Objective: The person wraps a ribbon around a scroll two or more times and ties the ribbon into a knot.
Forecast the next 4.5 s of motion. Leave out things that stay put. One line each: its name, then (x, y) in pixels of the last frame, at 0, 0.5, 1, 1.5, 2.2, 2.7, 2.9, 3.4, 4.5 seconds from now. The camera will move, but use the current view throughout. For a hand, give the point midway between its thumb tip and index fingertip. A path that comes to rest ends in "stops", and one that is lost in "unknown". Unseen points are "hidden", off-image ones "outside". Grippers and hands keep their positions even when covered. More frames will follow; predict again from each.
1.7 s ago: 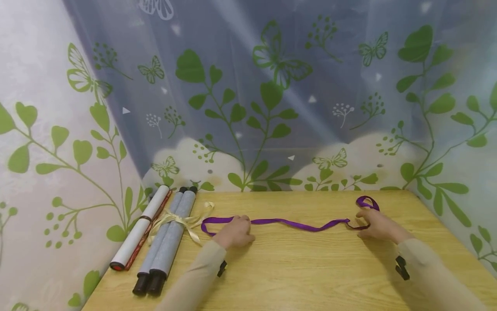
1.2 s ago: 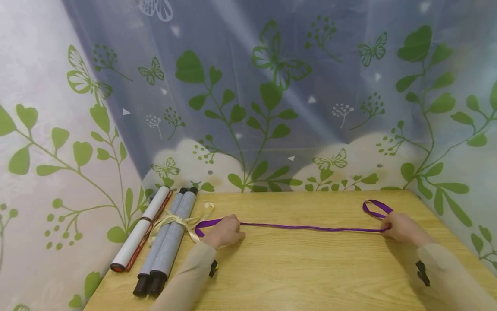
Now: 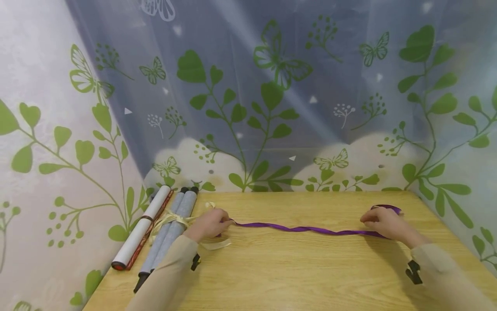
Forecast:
white scroll with red edge: (144, 225) (144, 225) (144, 225) (144, 225) (144, 225) (144, 223) (145, 222) (147, 215) (199, 204)
left hand: (231, 221) (214, 216) (196, 216) (171, 219) (144, 227) (145, 229) (145, 226) (148, 219) (198, 209)
right hand: (356, 219) (348, 220) (346, 212) (341, 214) (339, 214) (340, 213) (337, 214) (333, 216) (315, 218)

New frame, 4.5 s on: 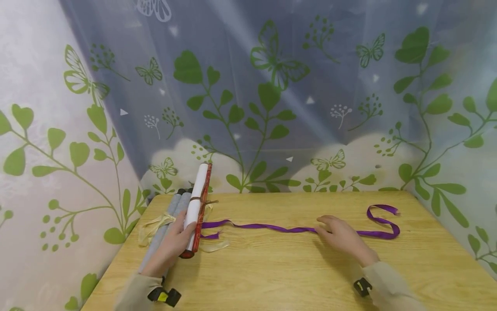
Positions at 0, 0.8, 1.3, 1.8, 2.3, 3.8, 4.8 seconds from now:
purple ribbon: (300, 230) (300, 230) (300, 230) (300, 230) (300, 230) (278, 232) (297, 231)
white scroll with red edge: (196, 206) (236, 206) (266, 215) (284, 222) (295, 228) (287, 231) (287, 231)
left hand: (195, 211) (235, 211) (264, 219) (284, 228) (297, 233) (268, 226) (256, 225)
right hand: (312, 219) (295, 222) (284, 220) (287, 218) (297, 223) (295, 225) (305, 225)

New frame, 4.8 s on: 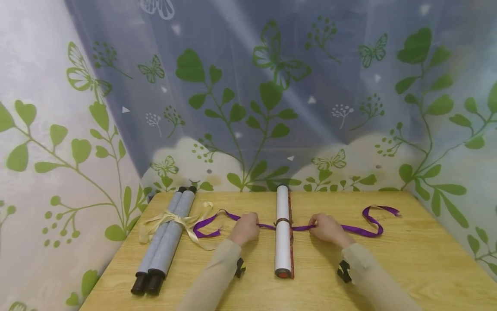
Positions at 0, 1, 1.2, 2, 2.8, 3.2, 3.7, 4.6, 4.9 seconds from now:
purple ribbon: (299, 228) (276, 227) (275, 226) (295, 218) (286, 207) (279, 198) (283, 203) (286, 205) (288, 204)
left hand: (257, 223) (269, 222) (268, 222) (274, 206) (274, 185) (276, 181) (274, 189) (277, 195) (282, 203)
right hand: (305, 225) (285, 225) (285, 225) (295, 203) (288, 191) (275, 202) (279, 192) (285, 189) (284, 190)

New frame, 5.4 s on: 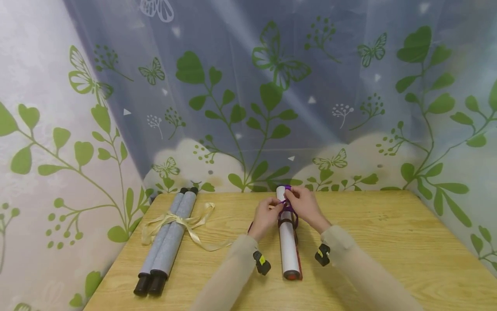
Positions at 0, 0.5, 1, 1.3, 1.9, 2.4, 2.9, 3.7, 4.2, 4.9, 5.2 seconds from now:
purple ribbon: (287, 207) (288, 206) (285, 209) (284, 209) (284, 204) (285, 209) (286, 220) stops
left hand: (281, 202) (283, 204) (272, 193) (264, 188) (261, 193) (249, 201) (237, 209) (243, 214) (267, 221) (278, 197) (281, 194)
right hand: (285, 193) (285, 189) (291, 185) (297, 181) (321, 174) (333, 179) (343, 190) unknown

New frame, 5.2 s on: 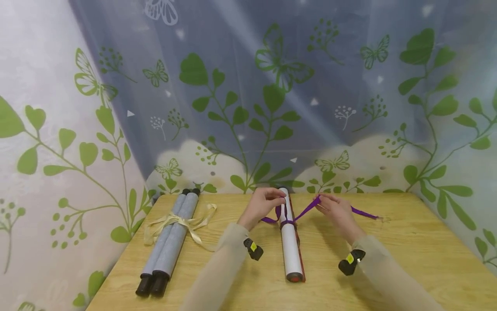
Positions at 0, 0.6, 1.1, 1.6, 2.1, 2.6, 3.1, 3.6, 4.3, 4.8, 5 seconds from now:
left hand: (284, 196) (282, 197) (283, 197) (283, 198) (283, 197) (282, 196) (268, 201) (261, 210) (262, 188) (261, 195) (269, 203)
right hand: (315, 193) (323, 181) (296, 170) (285, 194) (284, 191) (278, 198) (281, 195) (280, 196) (282, 195) stops

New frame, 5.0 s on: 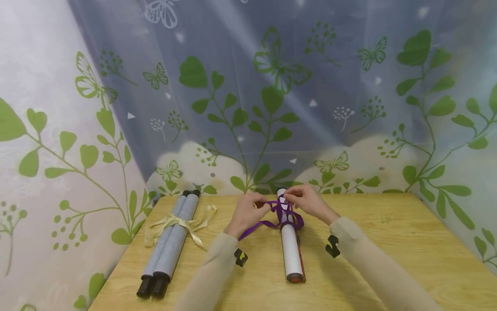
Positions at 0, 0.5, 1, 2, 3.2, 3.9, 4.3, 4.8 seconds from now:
purple ribbon: (285, 217) (293, 219) (292, 224) (288, 223) stops
left hand: (269, 204) (291, 222) (287, 215) (277, 196) stops
right hand: (282, 194) (282, 195) (283, 194) (289, 209) (308, 231) (283, 221) (288, 222) (289, 224)

